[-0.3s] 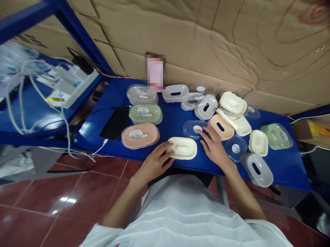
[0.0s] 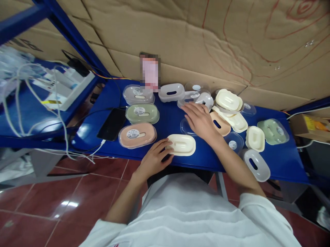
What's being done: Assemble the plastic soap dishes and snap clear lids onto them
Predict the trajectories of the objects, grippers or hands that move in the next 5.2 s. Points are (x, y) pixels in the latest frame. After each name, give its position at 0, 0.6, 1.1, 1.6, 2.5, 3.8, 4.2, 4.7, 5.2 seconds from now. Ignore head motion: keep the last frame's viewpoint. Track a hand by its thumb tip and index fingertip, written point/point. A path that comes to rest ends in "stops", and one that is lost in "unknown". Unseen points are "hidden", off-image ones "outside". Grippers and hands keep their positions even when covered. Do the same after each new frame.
large grey slotted soap dish tray: (172, 92) (183, 131) (180, 144) (179, 147) (185, 148) (133, 86) (137, 91) stops
large clear lid with sticker: (190, 127) (190, 127) (190, 127) (199, 133) (186, 146) (132, 83) (136, 88) stops
peach slotted soap dish tray: (220, 123) (220, 123) (220, 123) (220, 123) (220, 123) (220, 123) (220, 123) (220, 123) (208, 133)
left hand: (171, 155)/(174, 152) (170, 157)/(172, 149) (173, 158)/(178, 154) (171, 159)/(174, 150) (174, 156)/(178, 143) (133, 103)/(110, 79) (136, 99)/(122, 80) (192, 139)/(199, 130) (204, 144)/(209, 141)
right hand: (188, 117)/(180, 108) (192, 146)/(185, 142) (190, 159)/(182, 152) (203, 145)/(202, 134) (195, 160)/(182, 157) (196, 152)/(192, 140) (195, 152)/(192, 140) (203, 150)/(198, 143) (227, 164)/(225, 156)

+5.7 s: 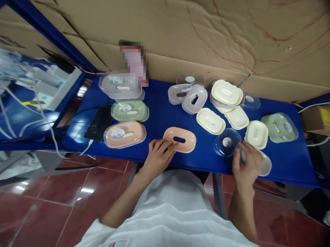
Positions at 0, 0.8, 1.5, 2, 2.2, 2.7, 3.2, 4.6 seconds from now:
peach slotted soap dish tray: (180, 139) (175, 140) (175, 140) (171, 139) (172, 139) (173, 138) (175, 135) (153, 125)
large cream soap dish base: (210, 121) (185, 145) hidden hidden hidden hidden hidden hidden
large clear lid with sticker: (190, 80) (190, 80) (190, 80) (189, 85) (182, 108) (177, 129) (175, 133) (152, 123)
left hand: (171, 151)/(179, 144) (169, 153)/(174, 148) (169, 151)/(174, 147) (167, 151)/(171, 145) (170, 151)/(166, 133) (171, 148)/(167, 128) (168, 146)/(169, 132) (147, 139)/(139, 124)
right hand: (234, 150)/(237, 142) (199, 131)/(198, 128) (191, 143)/(181, 135) (189, 96)/(189, 86) (189, 121)/(190, 110) (179, 145)/(179, 128) (185, 150)/(172, 145) (186, 147)/(187, 133)

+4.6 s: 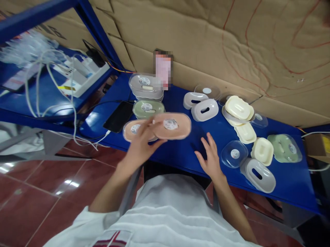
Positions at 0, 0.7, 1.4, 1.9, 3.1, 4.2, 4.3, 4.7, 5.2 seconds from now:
peach slotted soap dish tray: (172, 126) (146, 107) stops
large clear lid with sticker: (171, 124) (145, 104) stops
small grey slotted soap dish tray: (205, 110) (205, 110) (190, 133) (181, 129) (190, 138) (182, 135) (182, 134) (182, 133) (182, 136)
small grey slotted soap dish tray: (194, 100) (194, 100) (194, 100) (194, 100) (194, 100) (199, 113) (199, 113) (197, 117) (186, 130)
small cream soap dish base: (239, 108) (239, 108) (235, 105) (213, 131) (190, 140) (183, 135) stops
left hand: (164, 138)/(161, 123) (140, 121)/(129, 99) (181, 145)/(185, 139) (178, 141)/(179, 137) (182, 148)/(184, 145) (179, 145)/(181, 141) (179, 145)/(181, 140) (177, 144)/(180, 133) (178, 143)/(178, 128)
right hand: (197, 152)/(202, 139) (196, 129)/(199, 116) (226, 112)/(226, 110) (217, 141)/(215, 142) (195, 154)/(191, 144) (199, 123)/(199, 118) (199, 123)/(199, 117) (197, 127)/(196, 121) (186, 145)/(183, 137)

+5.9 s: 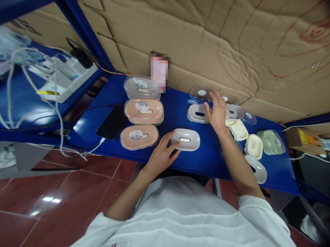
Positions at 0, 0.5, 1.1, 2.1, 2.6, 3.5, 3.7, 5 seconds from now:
small grey slotted soap dish tray: (185, 139) (185, 139) (185, 141) (187, 144) (186, 143) (183, 141) (184, 140) (181, 104)
small grey slotted soap dish tray: (199, 114) (199, 114) (199, 114) (199, 114) (199, 114) (199, 114) (199, 114) (180, 137)
small clear lid with sticker: (202, 94) (198, 108) (186, 139) (187, 142) (187, 142) (183, 140) (184, 138) (181, 102)
small grey slotted soap dish tray: (233, 112) (233, 112) (233, 112) (233, 112) (233, 112) (233, 112) (233, 112) (210, 127)
left hand: (178, 150)/(181, 145) (178, 149)/(181, 143) (179, 152)/(176, 131) (179, 154)/(180, 138) (180, 154)/(181, 137) (180, 153)/(184, 148) (179, 150)/(183, 146) (178, 149)/(187, 143)
right hand: (205, 104)/(208, 94) (205, 111)/(200, 109) (186, 157)/(182, 148) (192, 158)/(184, 150) (194, 157)/(186, 148) (189, 154)/(180, 146) (192, 149)/(187, 136) (223, 121)/(215, 119)

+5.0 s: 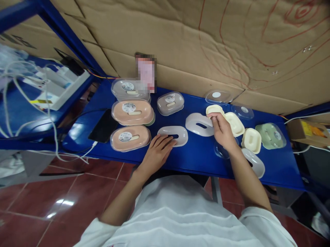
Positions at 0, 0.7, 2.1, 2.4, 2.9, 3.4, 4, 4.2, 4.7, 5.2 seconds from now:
small grey slotted soap dish tray: (173, 136) (173, 135) (185, 142) (186, 143) (179, 141) (176, 138) stops
small grey slotted soap dish tray: (200, 124) (199, 113) stops
small cream soap dish base: (215, 111) (216, 113) (188, 149) (187, 143) (180, 140) (175, 139) (168, 139) (167, 137) hidden hidden
small clear lid with sticker: (217, 96) (217, 96) (217, 96) (217, 96) (217, 96) (217, 96) (212, 104) (189, 127) (175, 137) (176, 137)
left hand: (170, 148)/(178, 141) (169, 148)/(178, 142) (176, 153)/(187, 149) (178, 154)/(187, 151) (173, 152)/(179, 149) (170, 150)/(177, 146) (169, 148)/(175, 141) (171, 148)/(170, 132) stops
right hand: (213, 117)/(206, 116) (214, 126)/(215, 119) (190, 159)/(190, 144) (193, 156)/(190, 148) (202, 149)/(199, 137) (221, 120)/(224, 107) (217, 106)/(216, 104) (199, 130)/(189, 125) (174, 152)/(168, 139) (176, 151)/(167, 142)

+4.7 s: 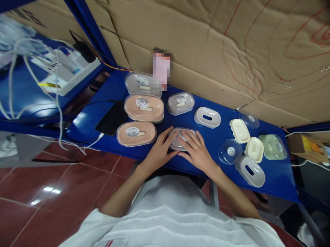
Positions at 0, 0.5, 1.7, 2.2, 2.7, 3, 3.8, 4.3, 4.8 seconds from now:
small grey slotted soap dish tray: (184, 139) (184, 139) (184, 135) (183, 117) (179, 113) stops
small grey slotted soap dish tray: (207, 117) (207, 117) (207, 117) (209, 117) (192, 136) (184, 135) (187, 143) (187, 144) (191, 140)
small clear lid with sticker: (184, 138) (184, 138) (184, 134) (183, 115) (179, 111) stops
small clear lid with sticker: (230, 152) (230, 152) (230, 152) (230, 152) (230, 150) (216, 138) (190, 142) (189, 144) (193, 139)
left hand: (178, 149)/(178, 131) (179, 150)/(178, 132) (176, 147)/(180, 133) (183, 138)/(182, 125) (183, 150)/(189, 143) (177, 148)/(181, 141) (179, 153)/(180, 133) (179, 154)/(180, 136) (180, 153)/(178, 133)
right hand: (180, 153)/(176, 139) (181, 152)/(174, 142) (186, 146)/(185, 133) (205, 130)/(207, 119) (223, 148)/(228, 137) (215, 154)/(206, 145) (191, 156)/(190, 142) (193, 158)/(188, 148) (197, 154)/(197, 144)

